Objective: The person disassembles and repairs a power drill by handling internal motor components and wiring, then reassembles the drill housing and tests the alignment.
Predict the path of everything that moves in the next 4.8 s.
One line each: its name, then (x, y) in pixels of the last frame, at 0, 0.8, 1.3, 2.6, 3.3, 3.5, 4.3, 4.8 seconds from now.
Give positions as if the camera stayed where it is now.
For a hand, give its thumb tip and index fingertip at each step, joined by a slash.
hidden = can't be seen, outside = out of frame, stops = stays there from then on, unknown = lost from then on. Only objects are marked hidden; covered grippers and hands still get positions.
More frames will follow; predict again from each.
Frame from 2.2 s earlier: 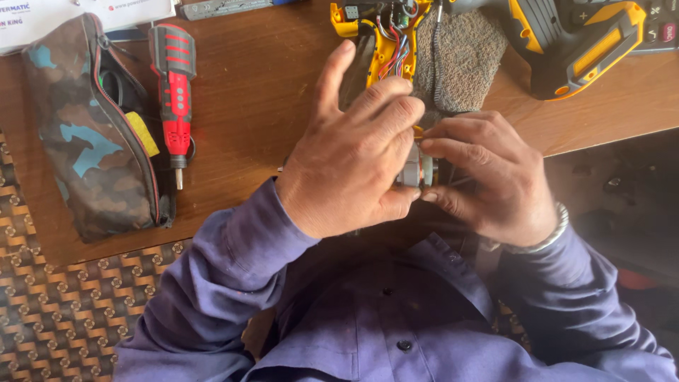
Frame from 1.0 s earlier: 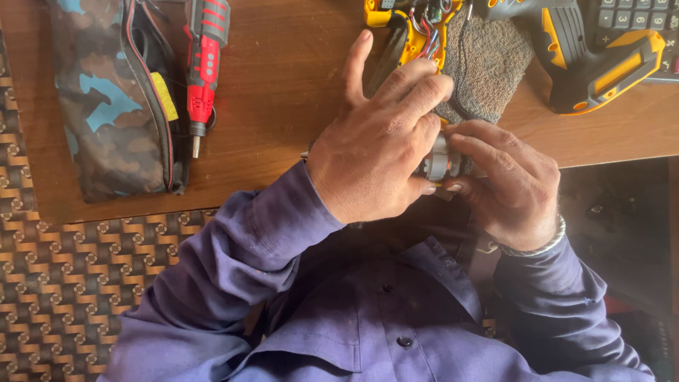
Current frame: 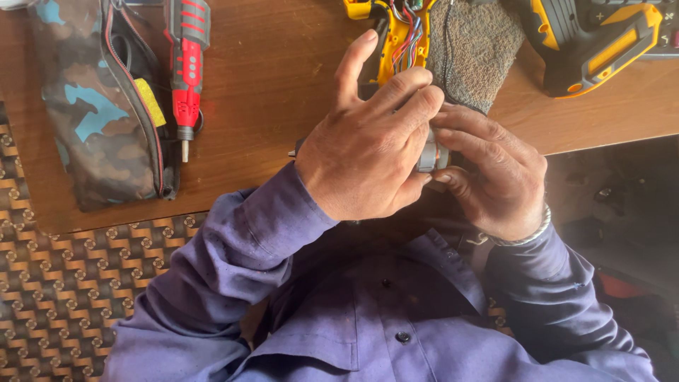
drill motor, gearbox and chuck assembly: (426, 154) (423, 154) (421, 152) (383, 165) (384, 167) (384, 168) (384, 160) (391, 153)
left hand: (425, 177)/(418, 124) (428, 183)/(430, 115) (422, 182)/(426, 118) (374, 202)/(354, 133) (374, 204)/(356, 138) (375, 206)/(355, 142) (370, 190)/(361, 137) (385, 185)/(377, 121)
right hand: (424, 173)/(444, 130) (432, 186)/(448, 122) (431, 186)/(447, 120) (419, 187)/(425, 127) (424, 199)/(429, 125) (428, 194)/(428, 136) (425, 182)/(428, 132) (435, 183)/(440, 132)

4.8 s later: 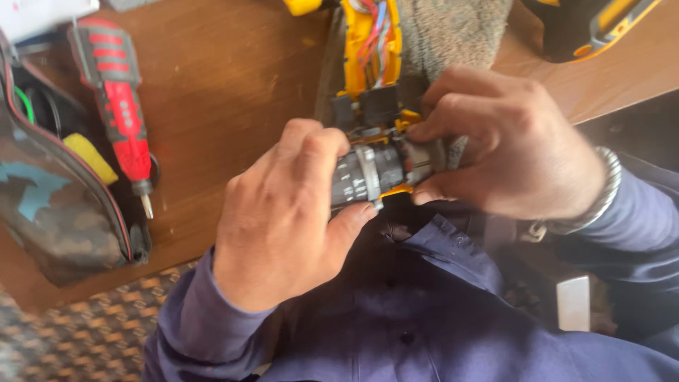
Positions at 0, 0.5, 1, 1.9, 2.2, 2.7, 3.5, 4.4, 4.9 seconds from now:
drill motor, gearbox and chuck assembly: (368, 173) (374, 177) (381, 168) (377, 178) (371, 178) (364, 173) (359, 172) stops
left hand: (368, 211)/(340, 147) (389, 214)/(347, 145) (416, 181)/(357, 140) (410, 205)/(347, 150) (400, 192)/(342, 152) (399, 190)/(334, 154) (402, 187)/(334, 145) (399, 186)/(331, 143) (399, 181)/(331, 138)
right hand: (426, 192)/(421, 135) (425, 205)/(433, 143) (420, 199)/(428, 136) (437, 202)/(430, 147) (437, 203)/(431, 145) (433, 202)/(428, 148) (423, 188)/(423, 140) (420, 188)/(422, 134) (414, 187)/(417, 140)

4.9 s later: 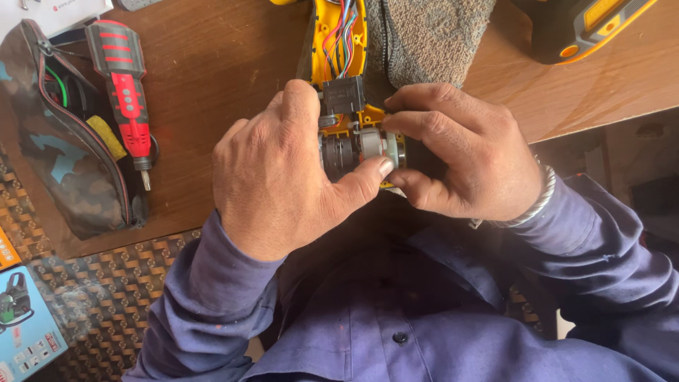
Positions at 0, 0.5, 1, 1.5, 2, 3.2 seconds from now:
drill motor, gearbox and chuck assembly: (335, 155) (336, 154) (335, 153) (332, 154) (334, 153) (355, 158)
left hand: (381, 164)/(312, 118) (378, 167)/(314, 116) (380, 166)/(309, 115) (382, 165)/(310, 114) (381, 163)/(309, 109) (355, 177)/(304, 116)
right hand: (392, 171)/(394, 122) (397, 175)/(394, 126) (398, 177)/(396, 131) (400, 176)/(394, 126) (395, 174)/(390, 127) (375, 188)/(367, 133)

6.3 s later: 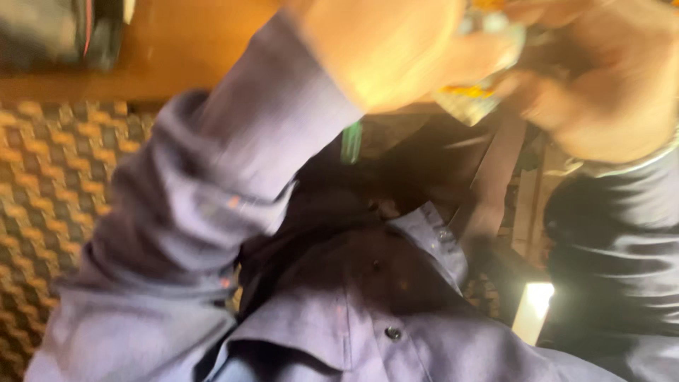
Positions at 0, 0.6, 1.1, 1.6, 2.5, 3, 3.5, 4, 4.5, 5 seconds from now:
drill motor, gearbox and chuck assembly: (490, 32) (458, 53) (464, 50) (466, 48) (488, 52) (545, 66) (541, 78) (515, 86) (520, 83) (521, 84)
left hand: (487, 62)/(482, 7) (504, 93)/outside (522, 98)/outside (511, 100)/outside (468, 70)/outside (566, 78)/(606, 0) (503, 100)/(573, 25) (491, 109)/(537, 32) (496, 106)/(529, 37) (490, 106)/(527, 41)
right hand: (482, 86)/(495, 30) (499, 112)/(535, 41) (517, 113)/(541, 45) (505, 96)/(553, 38) (527, 114)/(590, 34) (516, 111)/(576, 46) (532, 120)/(581, 43) (518, 120)/(569, 53) (526, 124)/(574, 49) (524, 121)/(574, 53)

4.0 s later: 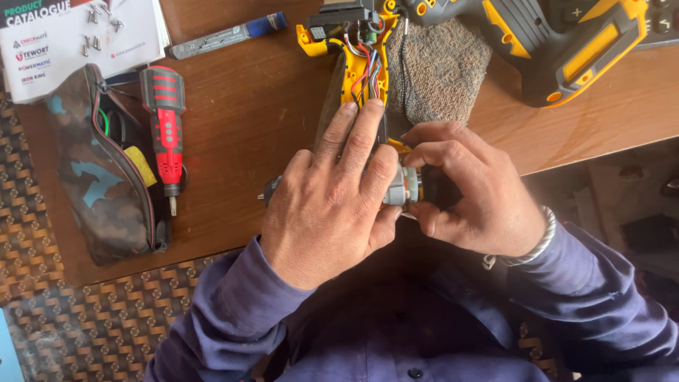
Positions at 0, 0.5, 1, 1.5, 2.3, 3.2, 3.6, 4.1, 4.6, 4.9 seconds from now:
drill motor, gearbox and chuck assembly: (393, 187) (394, 185) (397, 184) (396, 185) (353, 177) (354, 177) (353, 174) (355, 170) (371, 162) (370, 180)
left hand: (388, 205)/(383, 151) (391, 202)/(381, 154) (388, 202)/(382, 157) (390, 201)/(382, 152) (385, 115)/(335, 85) (382, 114)/(371, 88) (372, 113)/(332, 53) (381, 109)/(371, 69) (406, 178)/(365, 61) (406, 179)/(367, 56)
right hand: (415, 206)/(415, 155) (419, 209)/(414, 154) (420, 205)/(418, 155) (421, 204)/(419, 161) (425, 197)/(425, 156) (425, 196)/(423, 151) (421, 189)/(421, 148) (420, 180)/(421, 134) (414, 182)/(415, 135) (415, 181)/(417, 127)

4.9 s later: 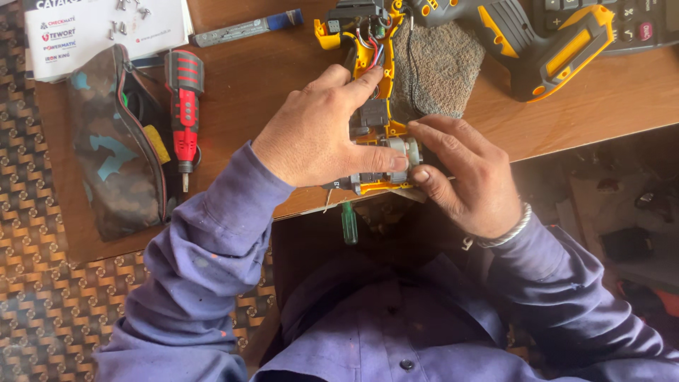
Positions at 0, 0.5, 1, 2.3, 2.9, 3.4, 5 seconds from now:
drill motor, gearbox and chuck assembly: (371, 170) (364, 168) (358, 175) stops
yellow and black drill housing cover: (507, 30) (495, 8) outside (369, 123) (364, 125) (362, 125) (376, 89)
left hand: (403, 171)/(374, 67) (400, 161)/(371, 59) (380, 123)/(353, 72) (277, 35)/(371, 64) (289, 59)/(375, 59) (355, 127)/(378, 95) (379, 110)/(375, 101)
right hand: (411, 171)/(415, 125) (493, 43)/outside (584, 5)/outside (393, 97)/(362, 79) (391, 97)/(359, 81) (390, 102)/(353, 78) (436, 20)/outside

